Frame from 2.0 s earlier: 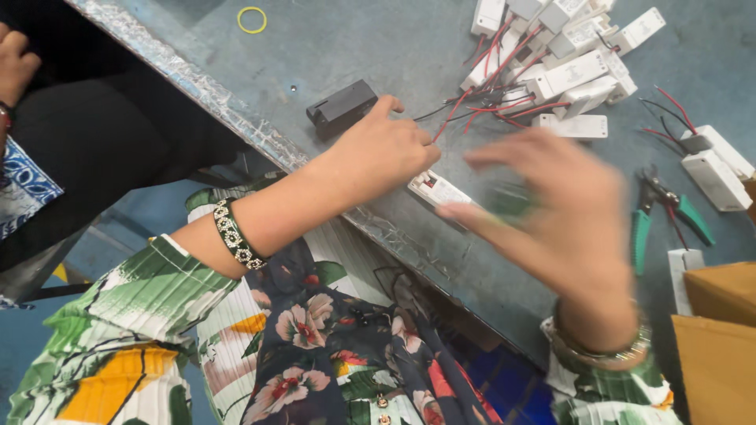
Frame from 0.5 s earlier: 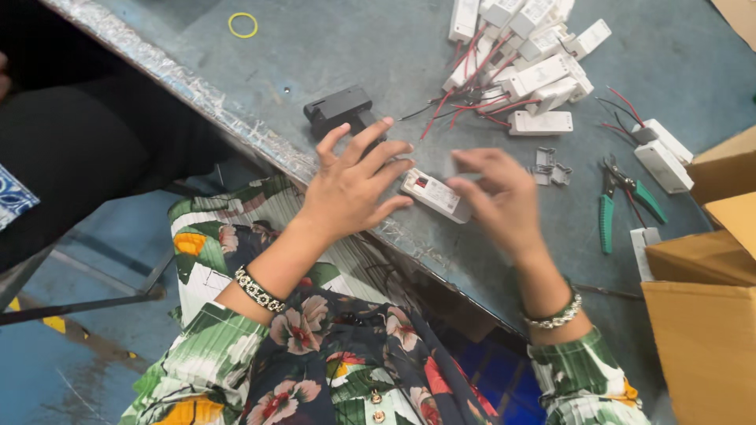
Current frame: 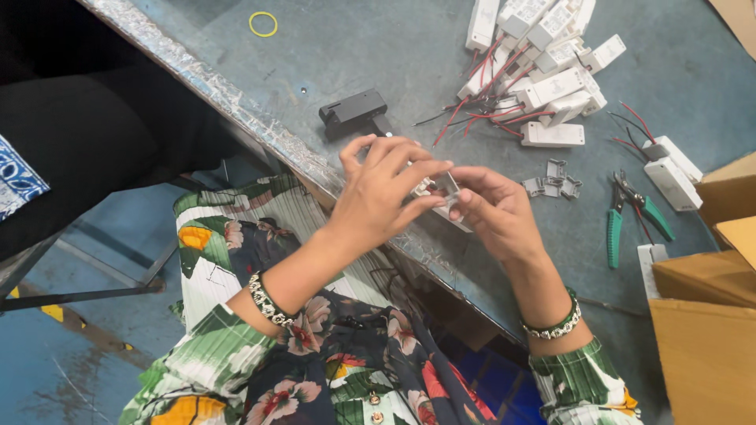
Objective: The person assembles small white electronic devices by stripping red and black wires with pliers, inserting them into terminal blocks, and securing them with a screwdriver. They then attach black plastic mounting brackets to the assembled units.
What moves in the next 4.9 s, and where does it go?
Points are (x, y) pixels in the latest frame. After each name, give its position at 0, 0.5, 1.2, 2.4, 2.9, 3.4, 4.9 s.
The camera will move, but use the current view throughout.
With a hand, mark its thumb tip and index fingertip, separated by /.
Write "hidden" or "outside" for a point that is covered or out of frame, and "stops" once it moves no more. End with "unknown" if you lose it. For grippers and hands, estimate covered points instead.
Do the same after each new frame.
white LED driver with wires: (446, 207) (449, 203) (446, 197) (462, 204) (449, 198) (444, 195) (451, 201)
black plastic mounting bracket: (357, 114) (357, 114) (357, 114) (357, 114) (361, 131) (366, 128) (374, 142)
small grey terminal cover: (446, 189) (447, 200) (428, 188) (435, 184) (432, 191) (435, 192) (442, 202)
left hand: (439, 204)/(446, 167) (437, 192)/(445, 183) (421, 200)/(425, 168) (425, 197)/(434, 164) (423, 210)/(428, 176) (438, 204)/(445, 170) (363, 114)/(344, 71)
right hand: (462, 191)/(448, 171) (441, 212)/(444, 182) (438, 202)/(437, 179) (433, 208)/(441, 166) (428, 209)/(442, 181) (429, 205)/(444, 181) (424, 208)/(442, 189)

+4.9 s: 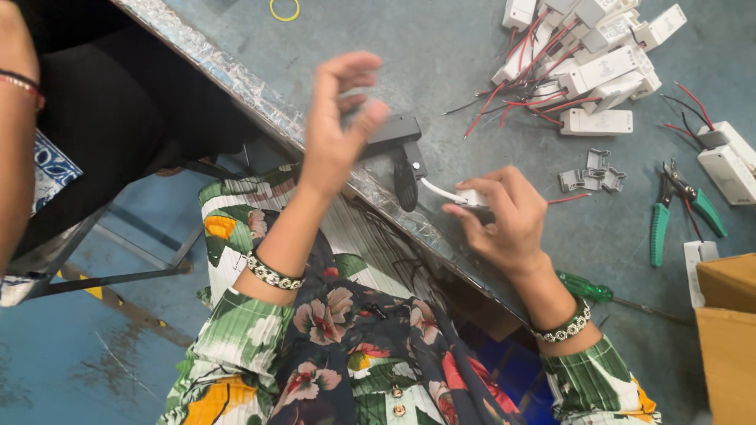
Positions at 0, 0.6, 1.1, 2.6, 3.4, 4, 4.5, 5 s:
white LED driver with wires: (475, 198) (488, 195) (421, 290) hidden hidden hidden hidden hidden
black plastic mounting bracket: (396, 137) (404, 151) (348, 249) hidden hidden hidden hidden hidden
small grey terminal cover: (465, 198) (480, 190) hidden hidden hidden hidden hidden hidden
white LED driver with wires: hidden hidden hidden (573, 83) (451, 148) (425, 199) (427, 206) (454, 149)
white LED driver with wires: hidden hidden hidden (596, 93) (475, 174) hidden hidden (496, 165)
left hand: (385, 108)/(365, 59) (402, 170)/(408, 121) (355, 251)/(351, 228) (266, 416)/(290, 390) (388, 116)/(396, 102) outside outside outside
right hand: (446, 204)/(466, 185) (459, 192)/(478, 176) (413, 280)/(407, 266) (602, 100)/(600, 63) (474, 197)/(487, 138) (462, 200)/(476, 163) (463, 202)/(468, 184) (484, 184)/(500, 128)

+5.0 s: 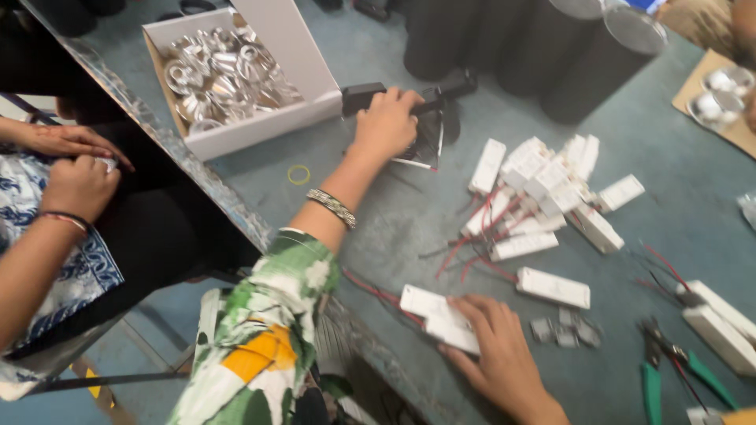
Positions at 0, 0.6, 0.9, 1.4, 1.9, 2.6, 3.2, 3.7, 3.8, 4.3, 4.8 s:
white LED driver with wires: (428, 305) (430, 305) (435, 295) (428, 294) (422, 290) (448, 364) (440, 369) (437, 355) (442, 356) (436, 351) (434, 353)
white LED driver with wires: (454, 333) (452, 332) (494, 309) (488, 339) (460, 330) (462, 310) (453, 317) (444, 328) stops
black plastic mounting bracket: (416, 136) (360, 181) (360, 181) (360, 181) (360, 181) (360, 181) (360, 181) (360, 181) (360, 181) (361, 171) (320, 270)
black plastic mounting bracket: (363, 99) (368, 121) stops
black plastic mounting bracket: (446, 94) (426, 121) stops
left hand: (412, 121)/(416, 100) (396, 294)/(401, 269) (391, 319)/(398, 298) (445, 409)/(454, 394) (420, 309)/(409, 269) (415, 385)/(440, 355) (424, 371)/(424, 359) (421, 366)/(417, 356) (424, 352)/(418, 340) (428, 208)/(426, 204) (406, 297)/(406, 291)
right hand: (445, 349)/(454, 300) (445, 350)/(465, 310) (503, 321)/(527, 289) (501, 308)/(491, 288) (448, 345)/(467, 310) (465, 330)/(471, 300) (456, 336)/(461, 306) (438, 374)/(449, 315) (438, 374)/(449, 314) (443, 375)/(450, 315) (436, 323)/(438, 301)

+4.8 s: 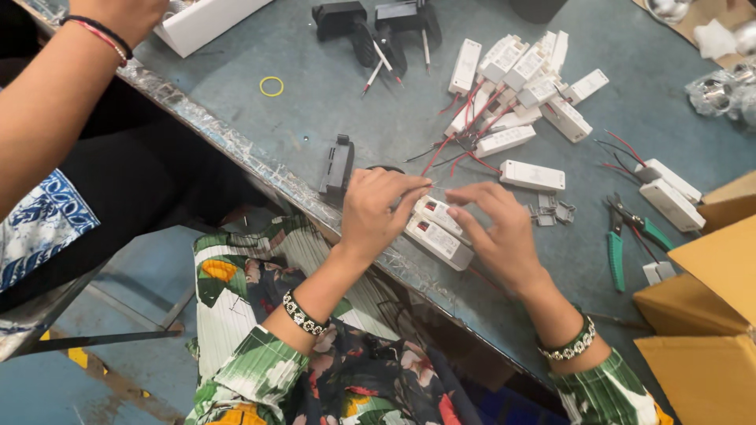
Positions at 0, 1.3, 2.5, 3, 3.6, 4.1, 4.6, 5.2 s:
green-handled wire stripper pliers: (627, 229) (627, 229) (627, 229) (627, 229) (627, 229) (640, 217) (711, 183) outside
black plastic mounting bracket: (340, 169) (371, 175) (347, 174) (369, 172) stops
left hand: (424, 192)/(425, 185) (433, 211)/(429, 203) (431, 216)/(429, 204) (436, 217)/(436, 208) (437, 215)/(437, 207) (445, 217)/(446, 207) (448, 210)/(445, 204) (444, 205)/(438, 199)
right hand: (452, 215)/(452, 195) (443, 218)/(444, 211) (446, 213)/(446, 206) (571, 283)/(586, 265) (581, 280)/(617, 265) (627, 237)/(637, 233) (749, 216)/(720, 206) outside

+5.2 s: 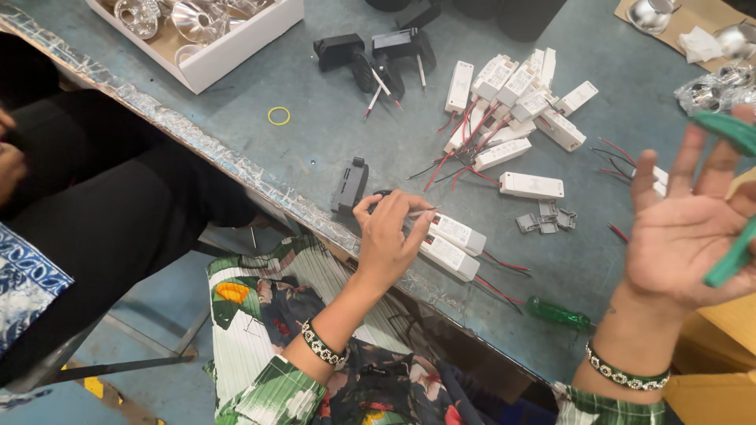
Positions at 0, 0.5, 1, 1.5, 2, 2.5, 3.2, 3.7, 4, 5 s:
green-handled wire stripper pliers: (735, 189) (584, 195) (470, 218) (470, 219) (477, 224) (464, 232) (468, 228) (470, 229) (499, 225) (592, 222)
black plastic mounting bracket: (352, 189) (350, 187) (365, 192) (385, 195) (385, 194) (381, 191) (384, 191) (386, 191) (388, 192) (384, 181)
left hand: (430, 215)/(424, 209) (426, 213)/(419, 208) (430, 206)/(437, 202) (440, 209)/(448, 202) (441, 211)/(448, 204) (441, 208)/(439, 198) (445, 214)/(443, 204) (447, 216)/(446, 205) (449, 216)/(448, 206) (437, 197)/(436, 195)
right hand: outside/(752, 197) (551, 218)/(559, 219) (465, 239)/(475, 187) (462, 241)/(478, 181) (471, 236)/(478, 197) (462, 252)/(468, 200) (465, 248)/(471, 200) (466, 247)/(473, 202) (485, 238)/(498, 199) (446, 196)/(450, 189)

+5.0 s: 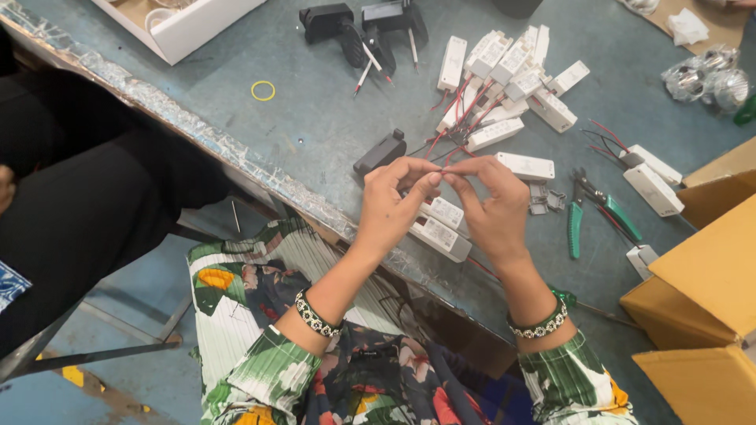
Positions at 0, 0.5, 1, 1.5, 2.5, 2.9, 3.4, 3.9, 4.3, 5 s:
green-handled screwdriver: (569, 301) (569, 301) (545, 287) (633, 239) (528, 195) (528, 196) (528, 198) (520, 199) (519, 200) (527, 197)
black plastic mounting bracket: (382, 156) (383, 150) (363, 145) (356, 146) (356, 147) (357, 147) (356, 147) (355, 146) (361, 146) (365, 146)
left hand: (437, 174)/(436, 172) (433, 198)/(427, 195) (417, 212)/(416, 203) (417, 213)/(413, 207) (418, 211)/(412, 206) (419, 212)/(414, 209) (420, 213)/(414, 208) (419, 212)/(413, 207) stops
right hand: (446, 173)/(451, 166) (453, 204)/(456, 205) (530, 288)/(542, 266) (695, 263)/(715, 272) (653, 173)/(614, 179) (649, 177)/(612, 186) (654, 179)/(614, 187) (636, 190)/(603, 188) (638, 200)/(584, 192) (573, 217)/(568, 204)

